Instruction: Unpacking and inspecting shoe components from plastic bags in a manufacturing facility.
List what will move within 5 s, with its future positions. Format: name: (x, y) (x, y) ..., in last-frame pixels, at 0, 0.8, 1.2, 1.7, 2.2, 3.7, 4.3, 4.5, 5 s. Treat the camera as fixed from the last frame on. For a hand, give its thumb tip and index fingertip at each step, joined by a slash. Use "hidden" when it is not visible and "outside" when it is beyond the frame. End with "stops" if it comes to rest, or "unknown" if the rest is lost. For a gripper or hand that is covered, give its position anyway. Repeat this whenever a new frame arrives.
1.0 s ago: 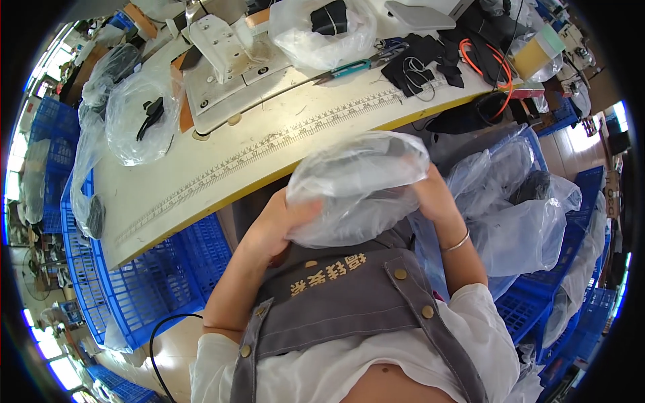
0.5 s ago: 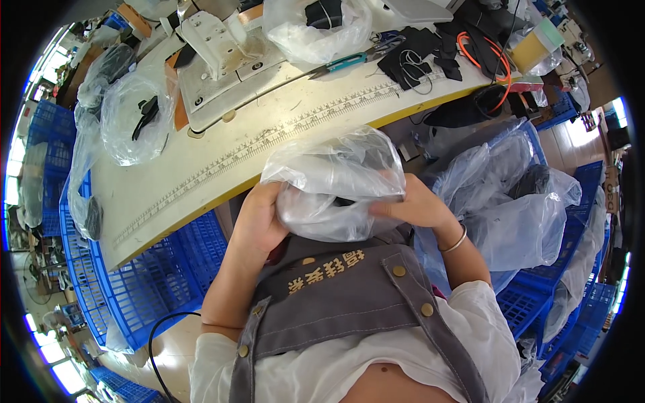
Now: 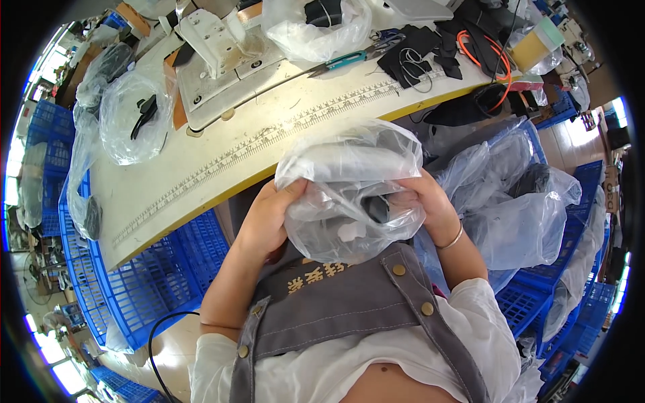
clear plastic bag: (350, 191) (336, 177) (379, 166) (481, 181) (478, 182) (480, 169) stops
stack of curved black shoe pieces: (371, 209) (334, 204) (314, 206) (306, 196) (308, 217) (288, 189) (250, 123) (244, 126) (241, 127)
thin elastic band loop: hidden (336, 199) (307, 207) (310, 195) (325, 212) (313, 203) (364, 89) (359, 92) (359, 92)
left hand: (304, 178)/(319, 178) (355, 227)/(334, 178) (312, 212)/(322, 168) (312, 211)/(316, 176) (306, 222)/(323, 196) (270, 176)/(287, 168) (260, 140)/(239, 105) (251, 143)/(233, 108) (243, 138)/(235, 115)
right hand: (395, 172)/(384, 168) (371, 150)/(348, 150) (422, 140)/(395, 122) (482, 187)/(490, 179) (486, 189)/(490, 190) (331, 212)/(328, 211) (384, 77)/(380, 64) (387, 86)/(380, 68) (285, 148)/(267, 134)

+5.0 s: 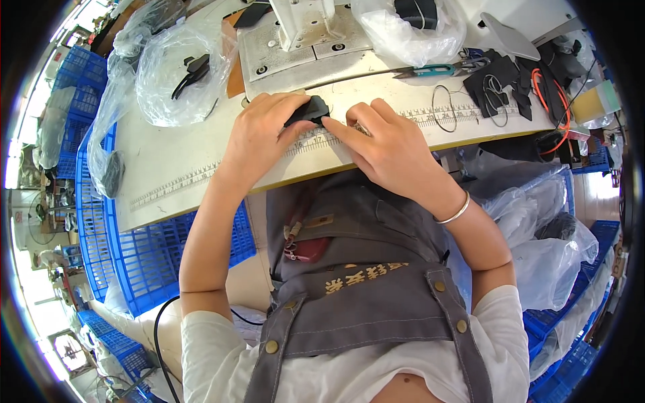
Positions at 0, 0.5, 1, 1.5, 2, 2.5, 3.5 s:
stack of curved black shoe pieces: (307, 111) (307, 117) (332, 96) (339, 99) stops
smaller stack of curved black shoe pieces: hidden (271, 78) (245, 131) stops
bunch of irregular black fabric pieces: (192, 76) (192, 76) (192, 76) (192, 76) (190, 68) (161, 53) (301, 100)
left hand: (309, 124)/(305, 98) (270, 92)/(270, 77) (228, 121)/(226, 116) (192, 69)/(197, 58) (192, 83)/(190, 67) (169, 57)/(172, 60) (290, 100)/(315, 93)
right hand: (354, 147)/(339, 127) (350, 148)/(331, 126) (359, 128)/(342, 101) (372, 126)/(357, 96) (373, 127)/(359, 98) (372, 125)/(357, 97) (338, 159)/(322, 120)

